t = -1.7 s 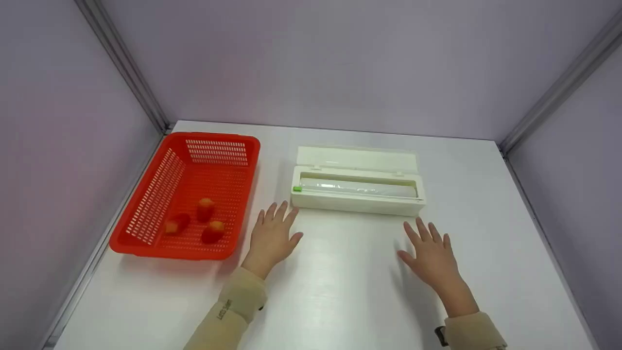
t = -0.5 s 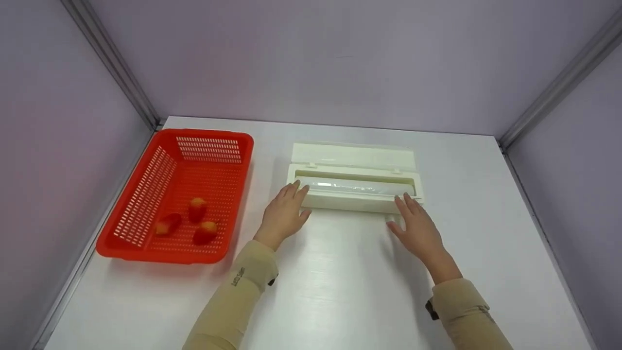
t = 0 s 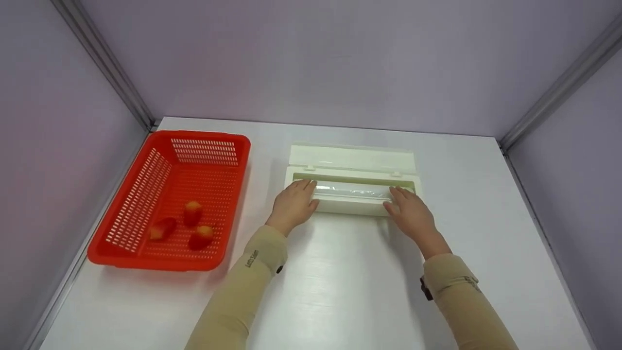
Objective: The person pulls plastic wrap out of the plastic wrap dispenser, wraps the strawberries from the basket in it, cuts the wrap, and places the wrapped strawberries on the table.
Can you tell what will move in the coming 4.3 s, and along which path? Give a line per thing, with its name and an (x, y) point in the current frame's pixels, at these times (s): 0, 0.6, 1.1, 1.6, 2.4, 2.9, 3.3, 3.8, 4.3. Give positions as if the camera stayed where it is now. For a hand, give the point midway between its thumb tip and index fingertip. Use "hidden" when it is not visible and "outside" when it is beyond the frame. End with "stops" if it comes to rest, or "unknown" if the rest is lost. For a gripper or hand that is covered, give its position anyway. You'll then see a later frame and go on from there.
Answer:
clear plastic wrap sheet: hidden hidden hidden (355, 184) (358, 182) (359, 173) (361, 166) (363, 160) (364, 158)
left hand: (317, 189) (316, 185) (313, 182) (311, 176) (311, 160) (311, 149) (311, 140) (310, 129) (310, 124)
right hand: (387, 194) (390, 188) (392, 187) (397, 182) (407, 172) (413, 162) (418, 154) (426, 142) (433, 136)

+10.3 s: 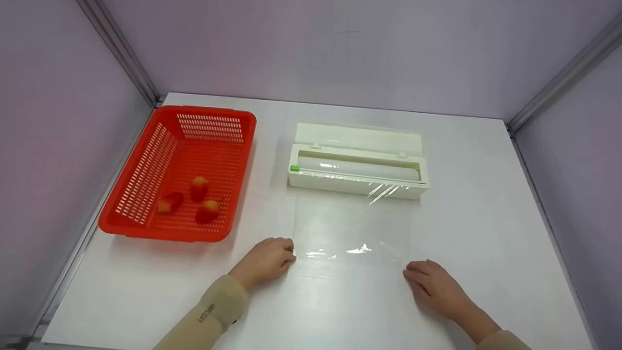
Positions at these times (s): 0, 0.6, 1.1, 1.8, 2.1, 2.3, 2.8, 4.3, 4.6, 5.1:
red and yellow strawberry: (207, 211) (207, 211) (207, 211) (207, 211) (207, 211) (209, 209) (207, 207) (280, 180) (317, 197) (341, 236)
left hand: (295, 258) (292, 258) (287, 262) (217, 195) (211, 192) (215, 193) (217, 206) (288, 171) (324, 193) (345, 234)
right hand: (407, 275) (398, 258) (382, 261) stops

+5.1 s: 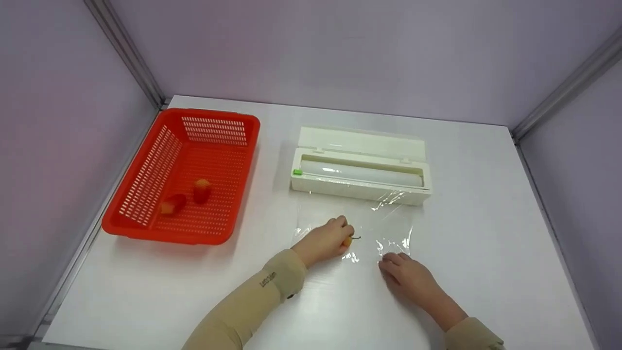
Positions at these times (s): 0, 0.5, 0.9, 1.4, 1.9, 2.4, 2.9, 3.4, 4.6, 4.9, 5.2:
red and yellow strawberry: (343, 241) (346, 245) (346, 243) (346, 244) (349, 243) (349, 241) (345, 237) (346, 235) (346, 231) stops
left hand: (347, 239) (350, 243) (350, 243) (350, 248) (352, 251) (354, 236) (351, 235) (351, 225) (352, 223) (349, 220) (348, 217)
right hand: (382, 268) (382, 263) (382, 256) (384, 247) (385, 241) (385, 237) (388, 247) (406, 240) (411, 237) (404, 232) (365, 233)

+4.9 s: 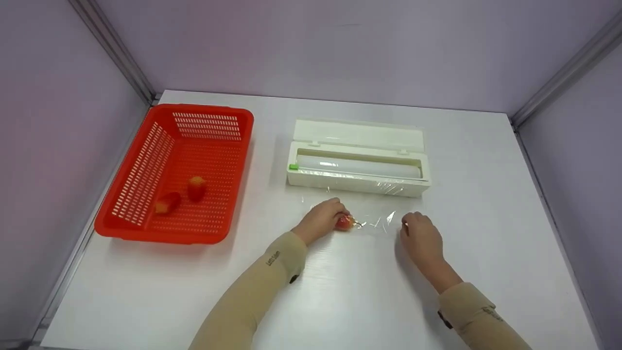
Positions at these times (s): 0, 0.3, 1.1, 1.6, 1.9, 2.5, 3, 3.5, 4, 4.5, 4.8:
red and yellow strawberry: (344, 222) (344, 221) (338, 217) (339, 216) (339, 216) (339, 210) (342, 205) stops
left hand: (347, 214) (346, 211) (322, 213) (306, 217) (300, 208) (299, 192) (340, 202) (341, 197) stops
right hand: (403, 224) (364, 227) (343, 217) (342, 217) (342, 217) (340, 206) (343, 204) (368, 205) (399, 207) (363, 199) (342, 199)

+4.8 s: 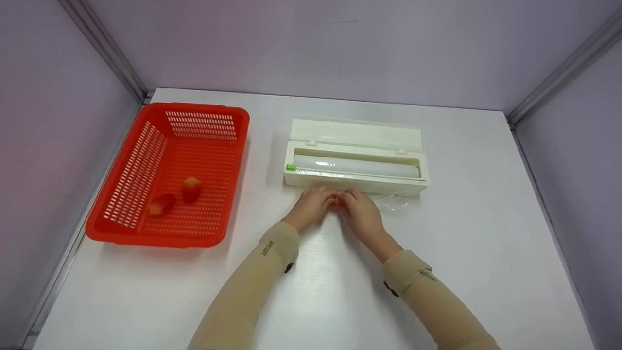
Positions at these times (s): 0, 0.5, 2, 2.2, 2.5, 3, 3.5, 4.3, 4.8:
green sliding cutter: (291, 167) (291, 167) (291, 167) (291, 167) (291, 167) (288, 169) (292, 169) (386, 177) (415, 179)
left hand: (338, 195) (318, 200) (297, 162) stops
right hand: (340, 200) (342, 199) (341, 197) (340, 197) (332, 189) (291, 168) (295, 171) (384, 175) (414, 178)

